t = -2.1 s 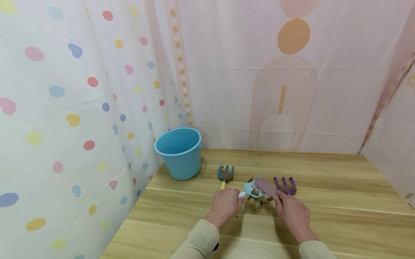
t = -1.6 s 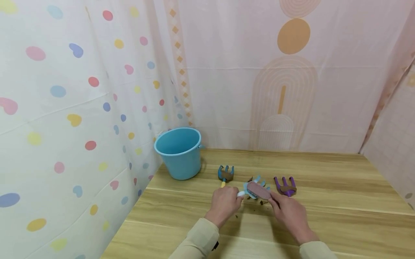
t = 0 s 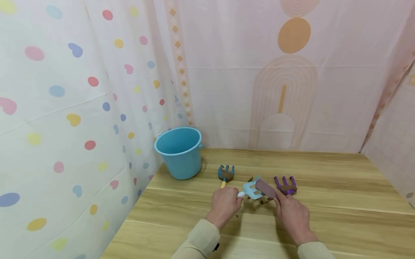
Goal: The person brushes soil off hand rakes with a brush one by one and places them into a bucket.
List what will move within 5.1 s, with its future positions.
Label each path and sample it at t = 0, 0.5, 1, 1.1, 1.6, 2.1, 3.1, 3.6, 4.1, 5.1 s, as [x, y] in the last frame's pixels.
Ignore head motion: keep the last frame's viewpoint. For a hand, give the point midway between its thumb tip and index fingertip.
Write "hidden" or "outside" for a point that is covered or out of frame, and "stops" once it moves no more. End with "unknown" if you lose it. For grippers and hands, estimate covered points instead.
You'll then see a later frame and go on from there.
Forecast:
light blue hand rake with white handle: [246, 192] [244, 191] [243, 190] [243, 190] [247, 192] [247, 190] [242, 184] [231, 172] [212, 148] [178, 133]
pink cleaning brush: [271, 192] [277, 188] [271, 187] [267, 189] [268, 190] [273, 186] [276, 185] [289, 179] [293, 182] [293, 184]
left hand: [229, 197] [228, 197] [228, 195] [228, 195] [231, 197] [231, 196] [228, 191] [216, 179] [196, 153] [163, 132]
right hand: [265, 194] [270, 190] [265, 190] [261, 191] [261, 193] [267, 188] [269, 186] [283, 182] [287, 186] [286, 187]

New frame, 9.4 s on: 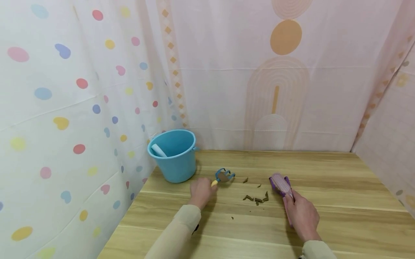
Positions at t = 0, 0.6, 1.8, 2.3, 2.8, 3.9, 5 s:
teal hand rake with yellow handle: [215, 183] [233, 189] [247, 196] [247, 196] [248, 198] [246, 196] [249, 200]
pink cleaning brush: [285, 189] [281, 188] [263, 188] [258, 191] [264, 189] stops
left hand: [203, 187] [221, 192] [233, 201] [233, 201] [233, 202] [232, 201] [235, 204]
right hand: [279, 191] [274, 191] [255, 190] [252, 193] [256, 192] stops

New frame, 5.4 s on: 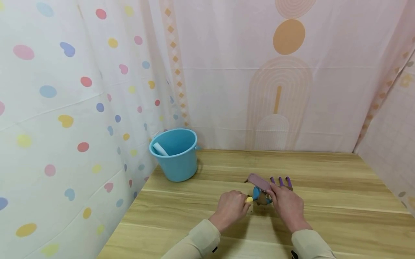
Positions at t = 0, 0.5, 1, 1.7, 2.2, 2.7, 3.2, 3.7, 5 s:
teal hand rake with yellow handle: [250, 199] [247, 196] [249, 197] [242, 193] [244, 194] [245, 194] [244, 193] stops
pink cleaning brush: [265, 186] [264, 185] [267, 185] [266, 190] [269, 188] [271, 185] [271, 185] [275, 186] [263, 190]
left hand: [235, 203] [234, 201] [235, 201] [230, 198] [232, 198] [232, 198] [231, 197] stops
right hand: [258, 187] [258, 186] [260, 187] [259, 191] [262, 189] [264, 188] [264, 187] [268, 188] [256, 193]

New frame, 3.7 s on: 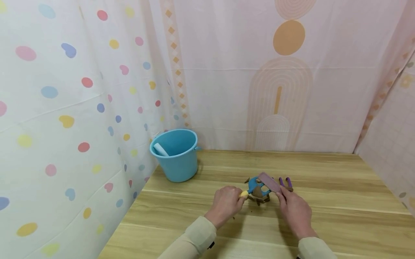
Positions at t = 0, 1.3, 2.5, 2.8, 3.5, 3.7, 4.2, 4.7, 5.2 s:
pink cleaning brush: [275, 187] [263, 191] [274, 185] [262, 190] [266, 189] [267, 189] [268, 189] stops
right hand: [268, 189] [256, 193] [265, 187] [256, 191] [260, 192] [260, 191] [261, 190] stops

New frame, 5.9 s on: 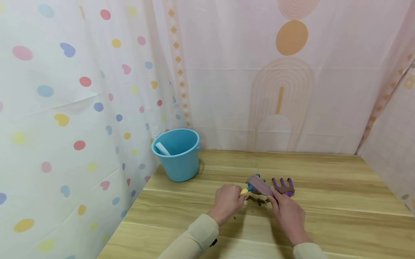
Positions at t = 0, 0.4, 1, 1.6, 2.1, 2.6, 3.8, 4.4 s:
pink cleaning brush: [266, 190] [269, 189] [279, 185] [273, 187] [274, 186] [277, 186] [274, 188] [273, 191]
right hand: [259, 192] [263, 192] [272, 188] [266, 190] [267, 189] [270, 189] [267, 191] [267, 193]

